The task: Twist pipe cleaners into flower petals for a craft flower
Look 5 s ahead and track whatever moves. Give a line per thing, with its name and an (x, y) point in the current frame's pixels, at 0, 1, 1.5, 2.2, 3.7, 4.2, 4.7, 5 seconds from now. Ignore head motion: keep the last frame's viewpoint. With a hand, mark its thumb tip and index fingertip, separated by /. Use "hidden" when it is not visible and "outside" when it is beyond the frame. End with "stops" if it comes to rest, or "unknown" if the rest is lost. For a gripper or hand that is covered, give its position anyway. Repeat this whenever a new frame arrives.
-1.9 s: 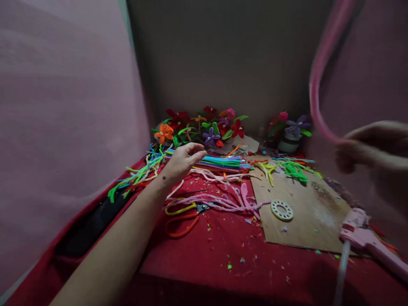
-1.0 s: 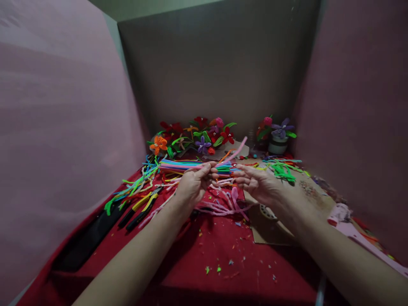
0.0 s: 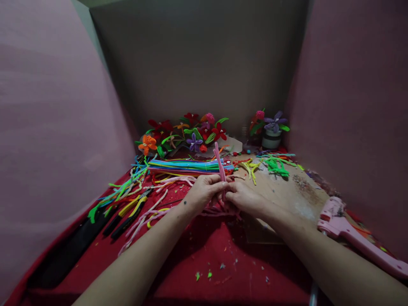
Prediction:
pink pipe cleaner: (221, 169) (209, 163) (208, 164) (209, 165) (216, 174) (213, 185) (214, 191) (223, 178)
left hand: (231, 183)/(233, 185) (223, 174)/(223, 178) (225, 178)/(226, 181) (224, 178)/(219, 187) (218, 186)/(222, 187) (222, 195)/(215, 202) (223, 189)/(224, 185) (220, 188)/(219, 196)
right hand: (226, 200)/(220, 202) (224, 188)/(222, 191) (224, 189)/(222, 190) (222, 187)/(221, 193) (223, 193)/(224, 197) (223, 198)/(224, 206) (222, 189)/(223, 197) (222, 196)/(222, 205)

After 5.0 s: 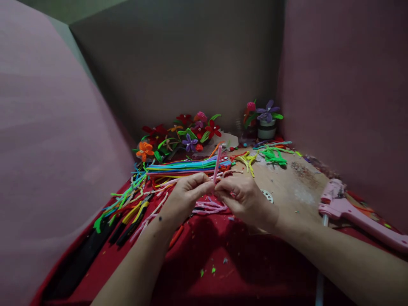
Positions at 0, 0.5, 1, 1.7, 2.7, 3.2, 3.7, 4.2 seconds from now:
pink pipe cleaner: (216, 174) (209, 175) (212, 182) (215, 180) (218, 183) (220, 180) (223, 188) (227, 186)
left hand: (214, 184)/(214, 193) (210, 181)/(207, 185) (212, 187)/(208, 196) (215, 186)/(213, 191) (218, 184)/(216, 186) (225, 185)/(223, 197) (231, 195)/(222, 182) (234, 193)/(229, 189)
right hand: (216, 192)/(218, 201) (212, 187)/(214, 196) (218, 181)/(208, 179) (216, 182)/(222, 187) (219, 186)/(221, 194) (222, 185)/(224, 188) (219, 181)/(227, 185) (225, 178)/(230, 180)

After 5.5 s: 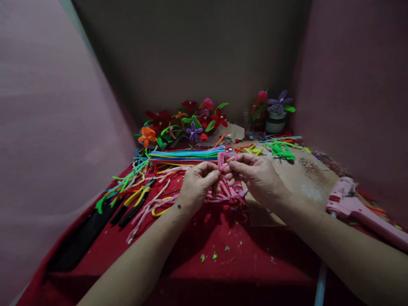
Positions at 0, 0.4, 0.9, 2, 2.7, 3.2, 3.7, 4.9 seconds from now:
pink pipe cleaner: (222, 167) (223, 167) (223, 169) (227, 170) (223, 170) (221, 175) (226, 178) (222, 180)
left hand: (223, 171)/(221, 174) (225, 173)/(226, 171) (229, 174)/(229, 173) (230, 177)/(229, 183) (228, 179)/(227, 182) (222, 171)/(224, 170) (223, 176)/(223, 178) (223, 176)/(221, 182)
right hand: (229, 162)/(231, 164) (223, 167)/(226, 174) (223, 167)/(227, 181) (225, 168)/(227, 176) (221, 172)/(224, 183) (218, 179)/(224, 189) (219, 189)/(225, 195) (216, 188)/(224, 198)

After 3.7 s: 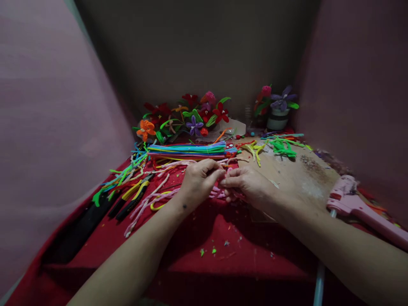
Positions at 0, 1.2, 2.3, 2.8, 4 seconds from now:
pink pipe cleaner: (228, 173) (224, 175) (228, 166) (233, 159) (228, 162)
left hand: (224, 172)/(224, 173) (225, 171)/(222, 177) (227, 174)/(224, 180) (226, 165)/(223, 164) (227, 167)/(226, 169)
right hand: (220, 185)/(226, 190) (217, 183)/(225, 194) (224, 170)/(225, 171) (229, 161)/(234, 158) (226, 166)/(228, 170)

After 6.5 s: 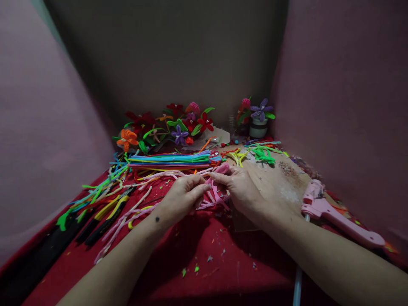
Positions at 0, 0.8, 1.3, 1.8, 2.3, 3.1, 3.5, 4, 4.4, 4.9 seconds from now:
pink pipe cleaner: (218, 172) (253, 166) (254, 174) stops
left hand: (213, 185)/(204, 195) (249, 168)/(244, 173) (198, 163)/(198, 167) (184, 194)/(182, 196) (175, 184)/(178, 187) (245, 169)/(243, 170) (243, 164)/(242, 164) (240, 173)/(238, 174) (243, 177)/(237, 176) (243, 178)/(239, 176)
right hand: (208, 172)/(214, 178) (202, 198)/(210, 213) (220, 164)/(218, 186) (212, 173)/(213, 192) (205, 187)/(201, 186) (193, 220)/(204, 224) (197, 207)/(208, 216) (196, 211)/(207, 219) stops

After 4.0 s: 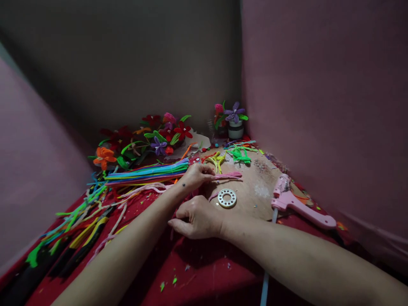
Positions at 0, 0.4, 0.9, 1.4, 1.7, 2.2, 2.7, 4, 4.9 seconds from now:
crinkled light pink pipe cleaner: (201, 180) (205, 181) (205, 180) (185, 160) (159, 185) (170, 193) (174, 184) (180, 183) (181, 191)
left hand: (217, 178)/(215, 179) (220, 181)/(215, 181) (219, 182)/(216, 181) (200, 155)/(199, 154) (180, 174)/(176, 171) (178, 195)/(183, 184) (178, 186)/(185, 187) (178, 183)/(182, 186) (185, 190)/(186, 187)
right hand: (171, 224)/(184, 230) (170, 224)/(184, 230) (171, 224)/(183, 231) (181, 190)/(190, 210) (191, 172)/(187, 178) (192, 173)/(193, 179) (181, 183)/(182, 188) (183, 182)/(185, 190) (181, 194)/(182, 209)

